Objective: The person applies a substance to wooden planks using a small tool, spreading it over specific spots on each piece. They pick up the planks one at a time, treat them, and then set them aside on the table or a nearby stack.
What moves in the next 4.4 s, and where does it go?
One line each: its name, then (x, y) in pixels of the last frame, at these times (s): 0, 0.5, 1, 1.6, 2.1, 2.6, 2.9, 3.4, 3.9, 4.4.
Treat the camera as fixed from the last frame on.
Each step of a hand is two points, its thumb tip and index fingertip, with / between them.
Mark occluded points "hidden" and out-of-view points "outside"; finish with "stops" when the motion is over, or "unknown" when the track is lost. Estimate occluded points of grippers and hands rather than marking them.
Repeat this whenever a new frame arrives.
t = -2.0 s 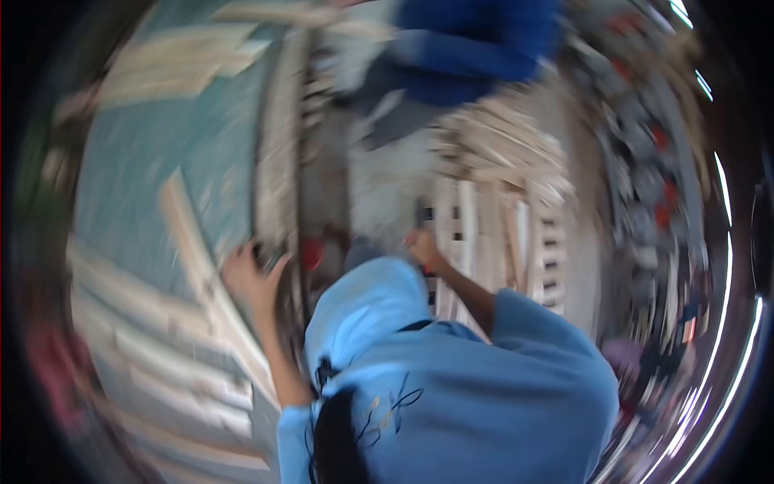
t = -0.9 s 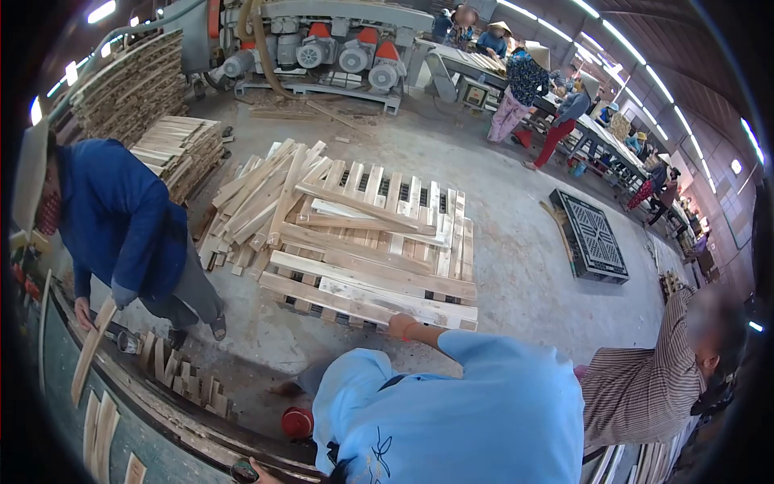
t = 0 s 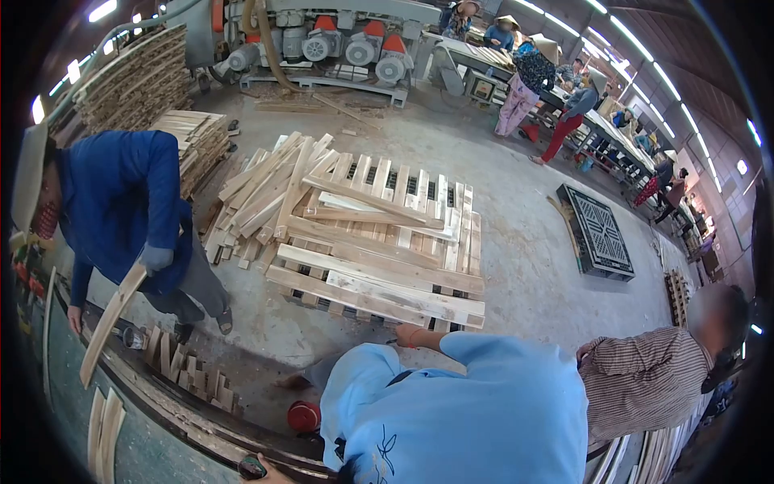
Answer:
small metal putty knife: (393, 341) (401, 345) (252, 372) outside outside outside outside outside outside outside
left hand: (260, 454)/(245, 482) (263, 458)/outside outside (435, 473)/outside (454, 479)/outside outside outside outside outside outside
right hand: (398, 342)/(403, 341) (405, 347)/(408, 344) (264, 369)/(258, 369) outside outside outside outside outside outside outside

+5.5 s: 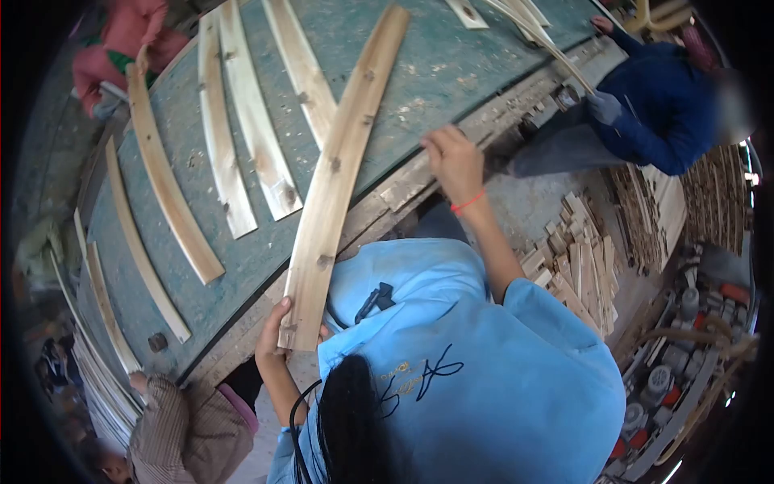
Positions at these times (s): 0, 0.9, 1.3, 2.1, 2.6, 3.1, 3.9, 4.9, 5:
small metal putty knife: hidden hidden (465, 134) (385, 123) (385, 118) (392, 110) (415, 117) stops
tan wooden plank with several knots: (339, 163) (344, 155) (342, 155) (337, 162) (337, 161) (336, 165) (336, 142) (323, 203) (323, 203)
left hand: (281, 298)/(315, 305) (287, 296)/(306, 305) (284, 297)/(308, 305) (281, 300)/(305, 300) (280, 300)/(304, 301) (277, 300)/(305, 306) (280, 327)/(266, 290) (309, 353)/(317, 331) (307, 354)/(315, 332)
right hand: (427, 141)/(430, 141) (466, 135)/(468, 135) (473, 132)/(476, 133) (399, 133)/(397, 130) (399, 123)/(398, 122) (402, 120)/(400, 118) (424, 126)/(421, 123) stops

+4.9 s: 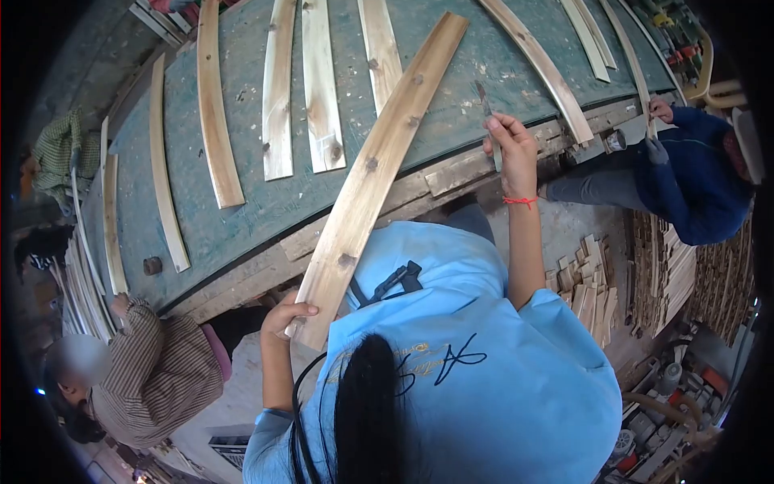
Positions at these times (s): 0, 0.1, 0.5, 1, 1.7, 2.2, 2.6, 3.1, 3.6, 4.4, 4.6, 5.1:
small metal putty knife: (489, 114) (488, 115) (480, 120) (503, 141) (507, 133) (499, 123) (489, 116) (488, 114) (498, 127) (506, 124) (526, 130) (568, 143)
tan wooden plank with several knots: (375, 165) (375, 164) (373, 166) (354, 160) (382, 159) (325, 138) (327, 118) (354, 64) (342, 60) stops
pale wooden plank with white chalk mark: (319, 79) (319, 79) (319, 79) (319, 79) (319, 79) (319, 79) (319, 79) (319, 79) (311, 58) (302, 63) (307, 62) (308, 60)
left hand: (313, 311)/(326, 292) (312, 312)/(325, 293) (311, 308)/(311, 287) (277, 281)/(249, 250) (315, 302)/(306, 279) (318, 291)/(320, 283) (327, 271)/(340, 262) (364, 143)/(367, 160) (314, 146)/(301, 152) (289, 154)/(285, 158) (286, 157)/(310, 144) (270, 169)/(317, 130)
right hand: (492, 120)/(488, 115) (491, 122)/(487, 117) (484, 123)/(479, 120) (510, 116)/(508, 112) (516, 115)/(511, 112) (505, 118)/(501, 115) (493, 114)/(490, 112) (491, 115)/(487, 113) (500, 128)/(498, 126) (508, 121)/(504, 118) unknown

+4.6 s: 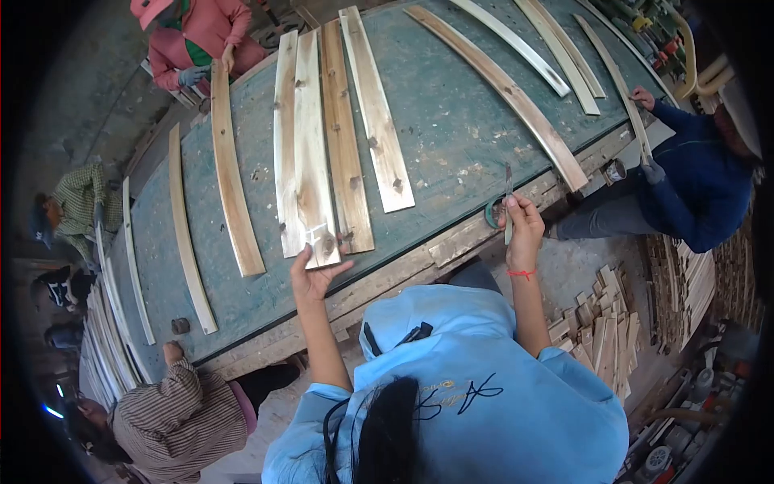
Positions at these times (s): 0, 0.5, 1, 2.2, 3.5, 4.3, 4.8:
small metal putty knife: (514, 199) (557, 201) (543, 184) hidden (502, 259) (497, 251) (485, 263)
pale wooden plank with white chalk mark: (311, 148) (339, 159) (265, 227) (450, 193) (464, 199) (448, 195) (460, 200)
left hand: (301, 244)/(321, 229) (287, 280)/(321, 242) (313, 433)/(338, 374) (411, 254)/(451, 251) (415, 245)/(454, 235) (402, 245)/(438, 236) (418, 243)/(449, 238)

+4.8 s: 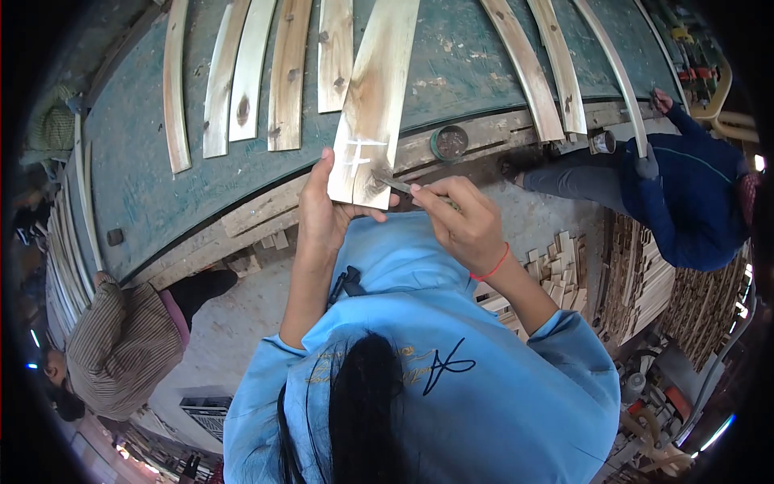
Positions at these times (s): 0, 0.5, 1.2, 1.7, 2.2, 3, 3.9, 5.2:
small metal putty knife: (405, 188) (412, 176) (397, 186) (408, 184) (417, 182) (428, 162) (395, 136) (404, 33)
pale wooden plank with white chalk mark: (376, 97) (380, 95) (378, 94) (384, 94) (384, 93) (374, 80) (343, 95) (346, 97)
left hand: (324, 148)/(371, 149) (327, 150)/(373, 151) (323, 151)/(369, 149) (331, 151)/(376, 154) (333, 153)/(374, 156) (307, 162)/(355, 155) (291, 272)/(258, 235) (303, 282)/(262, 235)
right hand: (431, 202)/(418, 190) (433, 190)/(429, 178) (422, 203)/(414, 189) (427, 197)/(424, 188) (430, 188)/(429, 178) (443, 180)/(437, 175) (409, 151)/(403, 146) (413, 39)/(413, 36)

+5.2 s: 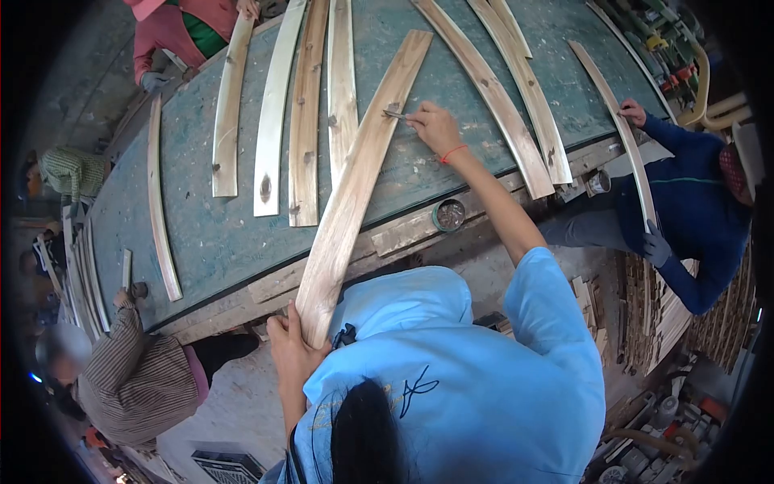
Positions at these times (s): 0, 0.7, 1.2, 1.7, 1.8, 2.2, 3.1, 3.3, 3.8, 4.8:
small metal putty knife: (400, 116) (398, 111) (399, 111) (393, 115) (415, 96) (470, 108) (501, 183) (501, 194) (496, 179) (491, 175)
pale wooden plank with white chalk mark: (356, 181) (358, 171) (353, 174) (353, 169) (353, 169) (357, 164) (323, 158) (273, 151) (271, 113) (277, 114)
pale wooden plank with dark knots: (341, 87) (341, 87) (341, 87) (341, 87) (341, 87) (341, 87) (341, 87) (341, 87) (341, 87) (309, 113)
left hand: (325, 343)/(288, 302) (320, 343)/(285, 302) (320, 343)/(285, 302) (318, 342)/(284, 300) (318, 338)/(282, 298) (322, 327)/(289, 293) (326, 328)/(303, 305) (294, 301)/(259, 286) (288, 222)/(249, 215) (274, 229)/(303, 210)
right hand: (409, 122)/(409, 118) (408, 112)/(409, 110) (410, 114)/(412, 113) (407, 112)/(408, 113) (419, 98)/(420, 96) (477, 118)/(478, 114) (504, 193)/(506, 190) (504, 205)/(506, 203) (500, 192)/(501, 190) (495, 188)/(495, 186)

